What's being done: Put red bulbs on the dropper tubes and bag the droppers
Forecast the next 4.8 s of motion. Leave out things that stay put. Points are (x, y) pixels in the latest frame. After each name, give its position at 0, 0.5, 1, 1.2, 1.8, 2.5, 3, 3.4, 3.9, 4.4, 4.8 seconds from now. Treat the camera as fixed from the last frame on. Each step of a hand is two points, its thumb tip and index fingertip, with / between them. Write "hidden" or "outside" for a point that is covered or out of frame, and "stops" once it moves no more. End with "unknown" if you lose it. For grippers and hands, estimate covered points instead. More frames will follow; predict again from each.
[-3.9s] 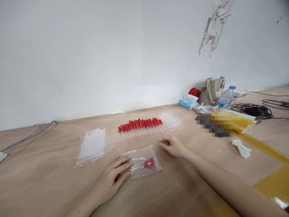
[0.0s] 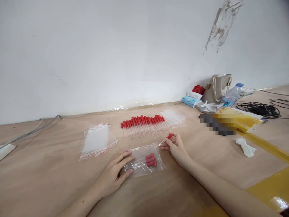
clear zip bag: (145, 160) (145, 160) (144, 159) (144, 159) (144, 159) (144, 159) (144, 159) (145, 160) (145, 160) (146, 161) (151, 157)
dropper with red bulb: (164, 141) (148, 153) (140, 153) (140, 153) (140, 153) (140, 153) (140, 153) (140, 153) (140, 153) (142, 154) (147, 149)
dropper with red bulb: hidden hidden hidden hidden hidden (168, 140) (166, 140) (165, 144) (152, 152) (144, 157) (149, 153)
right hand: (165, 138)/(170, 135) (157, 151)/(156, 150) (158, 147)/(154, 147) (160, 133)/(158, 133) (150, 124)/(149, 121) (169, 136)/(175, 132) (167, 136)/(173, 134) (166, 140)/(171, 140) (158, 152)/(156, 148) (153, 151)/(154, 150) (159, 145)/(154, 148)

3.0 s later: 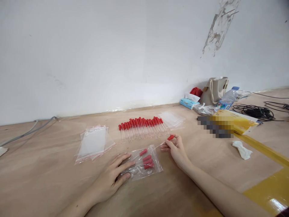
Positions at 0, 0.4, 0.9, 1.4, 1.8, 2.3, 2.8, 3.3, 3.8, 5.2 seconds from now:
clear zip bag: (142, 163) (143, 164) (142, 163) (144, 165) (149, 161) (132, 175) (78, 151) (76, 152) (74, 153) (74, 153)
clear zip bag: hidden hidden hidden hidden hidden hidden hidden (94, 141) (105, 132) (137, 163)
dropper with red bulb: (138, 156) (138, 156) (138, 156) (140, 158) (145, 153) hidden hidden hidden hidden hidden
dropper with red bulb: (164, 143) (163, 147) (150, 155) (142, 161) (147, 156) hidden hidden hidden hidden hidden
left hand: (127, 174)/(135, 163) (127, 174)/(135, 163) (128, 174)/(132, 156) (129, 176)/(136, 161) (126, 170)/(130, 155) (127, 175)/(136, 165) (74, 153)/(80, 145) (101, 154)/(103, 149) (109, 150)/(112, 144) (130, 171)/(134, 156)
right hand: (166, 139)/(171, 137) (164, 143)/(169, 142) (157, 155)/(154, 151) (151, 155)/(152, 153) (157, 148)/(152, 151) (154, 172)/(151, 176) (160, 157)/(157, 158) (159, 157)/(157, 158) (158, 154)/(157, 152) (156, 190)/(145, 175)

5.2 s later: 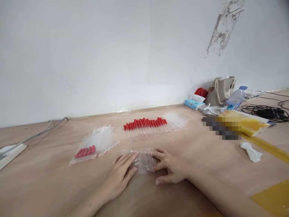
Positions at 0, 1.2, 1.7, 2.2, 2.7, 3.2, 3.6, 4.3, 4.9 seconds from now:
dropper with red bulb: hidden (171, 121) (164, 146) (166, 145) (149, 157) (146, 159) stops
dropper with red bulb: hidden hidden hidden hidden hidden hidden (161, 122) (174, 140) (164, 147)
left hand: (134, 169)/(139, 154) (132, 170)/(137, 157) (132, 169)/(135, 154) (132, 168)/(134, 152) (133, 168)/(135, 152) (133, 167)/(134, 163) (132, 167)/(136, 160) (133, 166)/(138, 158) (132, 167)/(137, 156)
right hand: (160, 187)/(149, 173) (171, 114)/(172, 113) (171, 135)/(173, 136) (172, 136)/(173, 138) (158, 153)/(156, 151) (164, 129)/(164, 129) (159, 122)/(161, 120) (176, 135)/(179, 131) (169, 142)/(171, 141)

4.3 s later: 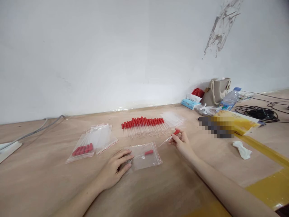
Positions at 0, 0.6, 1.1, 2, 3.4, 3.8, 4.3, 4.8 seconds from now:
dropper with red bulb: (170, 138) (161, 145) (143, 155) stops
dropper with red bulb: hidden hidden hidden hidden (159, 145) (149, 152) (142, 154) (142, 154)
right hand: (172, 134)/(175, 130) (166, 141)/(168, 140) (157, 153)/(152, 154) unknown

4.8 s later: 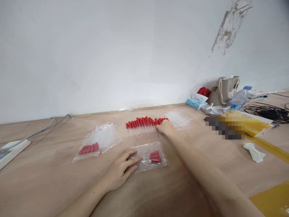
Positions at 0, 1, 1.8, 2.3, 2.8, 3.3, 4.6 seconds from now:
dropper with red bulb: hidden (157, 146) (148, 150) (147, 151) (147, 151) (147, 151) hidden
dropper with red bulb: hidden hidden hidden hidden (159, 126) (171, 135) (156, 148)
left hand: (135, 166)/(142, 158) (135, 165)/(140, 151) (135, 165)/(142, 156) (135, 165)/(141, 154) (135, 165)/(141, 154) (135, 165)/(141, 154) (136, 165)/(140, 152)

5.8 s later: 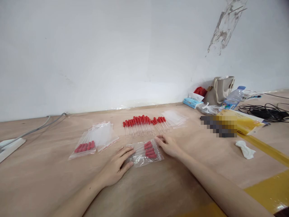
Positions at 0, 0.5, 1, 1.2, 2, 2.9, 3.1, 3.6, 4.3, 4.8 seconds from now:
clear zip bag: (145, 154) (148, 149) (128, 155) (104, 140) (85, 143) stops
clear zip bag: hidden hidden hidden hidden (105, 132) (139, 154) (139, 153) (138, 153) (139, 154) (144, 149)
left hand: (132, 162)/(137, 151) (128, 154)/(129, 143) (130, 149)/(129, 142) (108, 138)/(103, 127) (114, 142)/(112, 146) (131, 162)/(139, 152) (134, 164)/(142, 154) unknown
right hand: (156, 141)/(156, 141) (157, 142)/(153, 141) (148, 168)/(146, 165) (154, 158)/(153, 157) (161, 147)/(162, 147) (153, 155)/(151, 151) (151, 153)/(149, 148) (150, 158)/(150, 155) (153, 160)/(145, 156) (162, 152)/(157, 154)

